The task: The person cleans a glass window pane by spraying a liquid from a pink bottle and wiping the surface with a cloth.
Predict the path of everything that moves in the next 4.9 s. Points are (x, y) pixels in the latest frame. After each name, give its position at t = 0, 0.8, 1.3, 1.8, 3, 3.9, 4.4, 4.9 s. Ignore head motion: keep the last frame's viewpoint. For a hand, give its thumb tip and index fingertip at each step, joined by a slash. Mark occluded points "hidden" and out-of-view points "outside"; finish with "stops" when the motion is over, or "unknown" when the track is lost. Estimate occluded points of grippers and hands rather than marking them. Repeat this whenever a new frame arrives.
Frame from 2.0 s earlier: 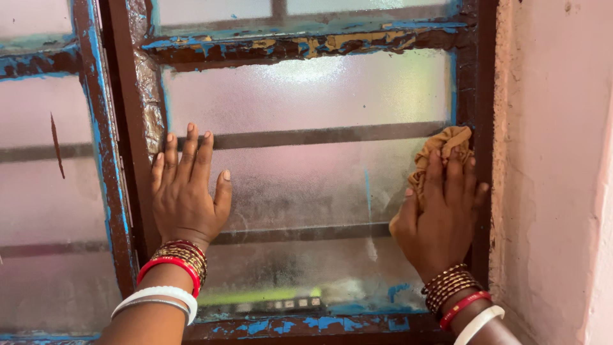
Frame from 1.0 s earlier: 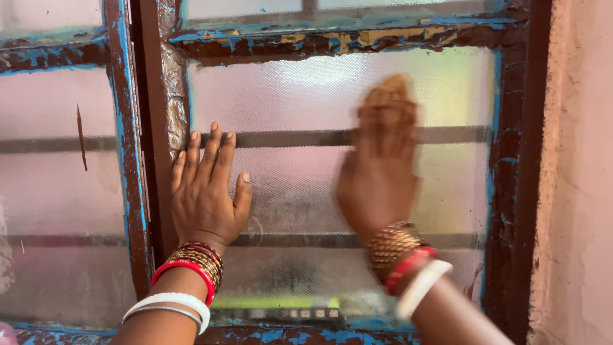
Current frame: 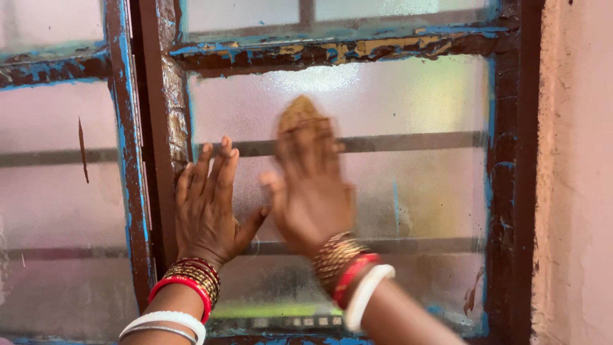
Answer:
tan cleaning cloth: (303, 123) (278, 170) (290, 176) (330, 186) (286, 216) (336, 143) (407, 123) (392, 136)
left hand: (264, 202)/(233, 152) (300, 170)/(266, 153) (300, 190)/(290, 144) (346, 199)/(327, 153) (298, 230)/(288, 188) (312, 156)/(298, 126) (254, 170)/(234, 129) (247, 179)/(236, 139)
right hand: (268, 177)/(285, 125) (385, 162)/(371, 132) (389, 163)/(375, 138) (389, 163)/(378, 139) (390, 161)/(380, 141) (334, 189)/(339, 135) (379, 163)/(411, 111) (383, 172)/(391, 127)

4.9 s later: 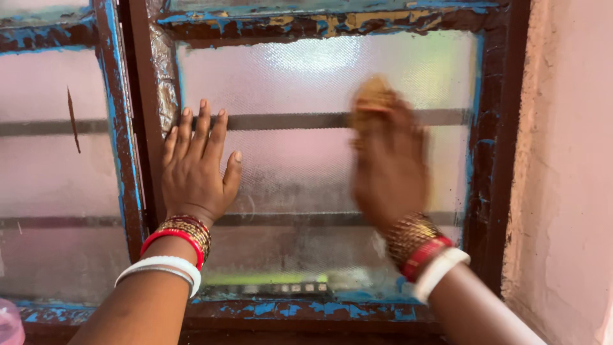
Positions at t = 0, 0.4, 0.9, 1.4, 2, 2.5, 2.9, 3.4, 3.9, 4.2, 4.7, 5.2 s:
tan cleaning cloth: (377, 110) (386, 128) (370, 147) outside outside outside outside outside outside outside outside outside
left hand: (235, 152)/(223, 111) (234, 152)/(219, 110) (232, 156)/(220, 114) (232, 64)/(212, 20) outside outside outside outside outside outside outside outside
right hand: (367, 146)/(376, 101) (350, 171)/(377, 120) (361, 190)/(361, 141) (395, 43)/outside outside outside outside outside outside outside outside outside

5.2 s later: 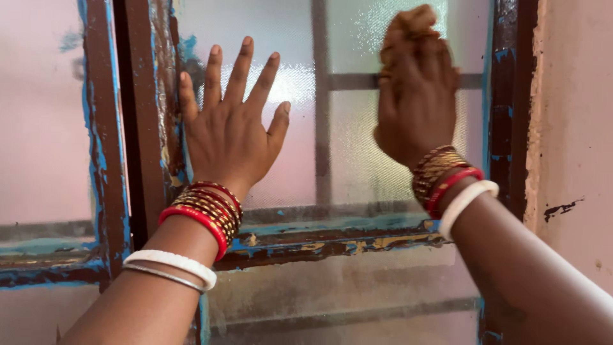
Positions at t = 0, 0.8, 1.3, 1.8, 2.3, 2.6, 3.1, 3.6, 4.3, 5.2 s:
tan cleaning cloth: (410, 43) (322, 123) (441, 101) (271, 139) (269, 114) (232, 81) (216, 103) (227, 138) (253, 122) (339, 86)
left hand: (284, 106)/(274, 57) (281, 109)/(268, 62) (286, 146)/(265, 91) (277, 180)/(271, 109) (317, 138)/(288, 79) (263, 98)/(243, 51) (245, 129)/(220, 80) (270, 158)/(235, 121) (281, 147)/(261, 103) (351, 111)/(326, 88)
right hand: (388, 81)/(396, 23) (315, 167)/(310, 114) (406, 132)/(423, 85) (290, 119)/(284, 95) (409, 138)/(397, 102) (410, 139)/(397, 104) (409, 140)/(399, 108) (412, 139)/(402, 110) (424, 137)/(418, 105) (298, 151)/(317, 93)

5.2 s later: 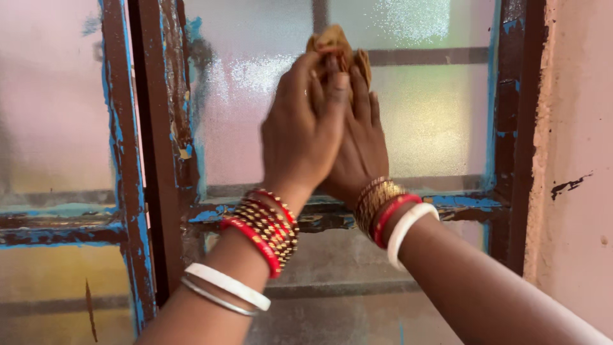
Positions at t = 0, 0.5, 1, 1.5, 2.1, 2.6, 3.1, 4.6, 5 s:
tan cleaning cloth: (337, 62) (488, 77) (293, 88) (419, 93) (390, 52) (302, 57) (399, 75) (432, 51) (408, 89)
left hand: (344, 85)/(325, 65) (270, 118)/(240, 72) (261, 118)/(237, 73) (262, 124)/(236, 78) (264, 128)/(238, 81) (262, 127)/(237, 80) (261, 131)/(237, 81) (257, 84)/(239, 36) (257, 85)/(238, 38)
right hand: (299, 129)/(316, 70) (446, 117)/(475, 62) (277, 148)/(277, 95) (378, 137)/(404, 99) (379, 85)/(392, 34) (300, 99)/(287, 48) (370, 115)/(388, 52) (415, 88)/(409, 58) (374, 119)/(394, 74)

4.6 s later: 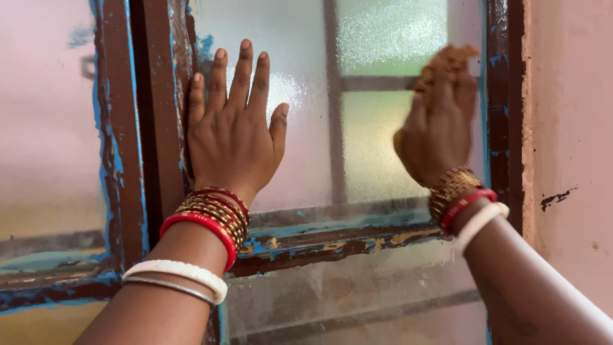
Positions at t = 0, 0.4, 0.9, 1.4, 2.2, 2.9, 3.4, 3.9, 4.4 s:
tan cleaning cloth: (444, 77) (423, 111) (388, 114) (412, 87) (462, 96) (418, 86) (329, 101) (437, 113) (308, 100)
left hand: (282, 105)/(262, 54) (282, 106)/(261, 56) (278, 113)/(260, 64) (282, 120)/(259, 72) (278, 139)/(265, 90) (275, 146)/(263, 95) (275, 145)/(260, 96) (274, 151)/(263, 102) (275, 156)/(262, 109)
right hand: (426, 109)/(424, 82) (390, 139)/(408, 96) (374, 150)/(372, 110) (378, 120)/(403, 73) (437, 117)/(454, 76) (400, 121)/(393, 75) (316, 148)/(327, 90) (414, 149)/(411, 111) (292, 151)/(286, 103)

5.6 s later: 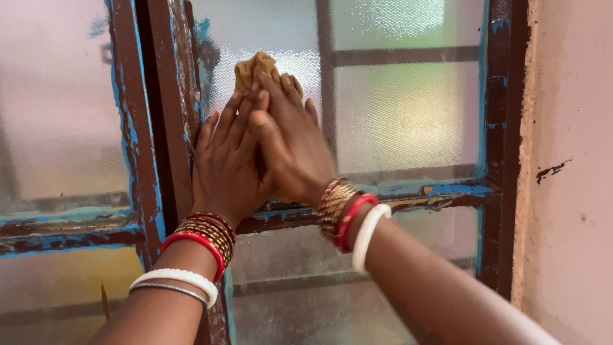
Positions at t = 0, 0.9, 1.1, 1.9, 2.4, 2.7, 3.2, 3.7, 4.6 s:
tan cleaning cloth: (263, 86) (251, 61) (237, 108) (238, 139) (357, 95) (315, 102) (311, 102) (280, 129) (356, 116)
left hand: (283, 152)/(261, 92) (280, 76)/(257, 23) (270, 126)/(245, 83) (260, 155)/(240, 114) (380, 126)/(369, 77) (333, 129)/(327, 88) (334, 126)/(323, 81) (304, 152)/(296, 111) (384, 130)/(358, 76)
right hand: (253, 118)/(270, 70) (374, 135)/(367, 101) (375, 134)/(367, 102) (378, 133)/(370, 104) (387, 124)/(389, 91) (397, 123)/(390, 98) (393, 120)/(391, 96) (396, 120)/(391, 100) (368, 125)/(384, 91)

